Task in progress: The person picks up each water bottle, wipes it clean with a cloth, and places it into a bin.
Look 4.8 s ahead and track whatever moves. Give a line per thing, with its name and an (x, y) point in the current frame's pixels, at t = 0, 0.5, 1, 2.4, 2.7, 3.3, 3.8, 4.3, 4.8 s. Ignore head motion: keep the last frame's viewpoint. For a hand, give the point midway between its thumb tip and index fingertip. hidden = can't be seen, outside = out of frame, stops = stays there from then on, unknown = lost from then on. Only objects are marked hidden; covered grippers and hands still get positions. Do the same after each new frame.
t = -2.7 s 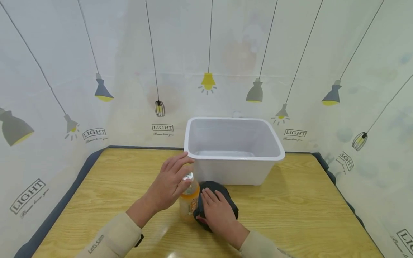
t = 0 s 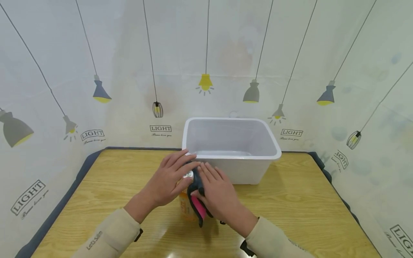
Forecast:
dark gray cloth with pink lining: (200, 195) (202, 199) (200, 199) (202, 201) (202, 196) (201, 197) (203, 204) (214, 203) (202, 202)
right hand: (197, 178) (200, 184) (198, 185) (203, 189) (202, 182) (201, 182) (202, 193) (202, 201) (202, 190)

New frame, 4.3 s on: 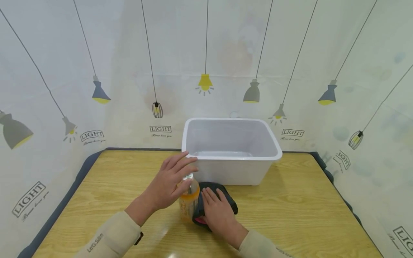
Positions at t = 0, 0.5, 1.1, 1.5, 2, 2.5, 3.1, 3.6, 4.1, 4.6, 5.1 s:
dark gray cloth with pink lining: (214, 204) (202, 203) (199, 197) (199, 197) (201, 202) (203, 206) (215, 204) (219, 204) (237, 207) (252, 207) (249, 208)
right hand: (202, 202) (202, 191) (198, 179) (198, 179) unknown

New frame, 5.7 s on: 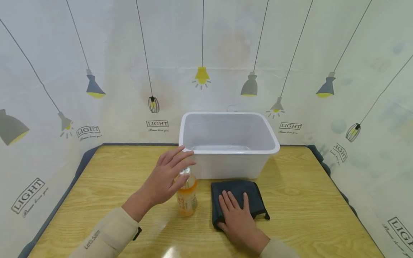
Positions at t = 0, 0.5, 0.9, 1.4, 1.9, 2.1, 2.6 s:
orange-labeled plastic bottle with white cap: (187, 193) (188, 193) (187, 192) (185, 178) (189, 148) (190, 133) (194, 118)
left hand: (193, 167) (193, 168) (191, 168) (186, 152) (187, 117) (188, 101) (193, 92)
right hand: (218, 206) (217, 210) (221, 203) (237, 174) (251, 144) (255, 139) (265, 139)

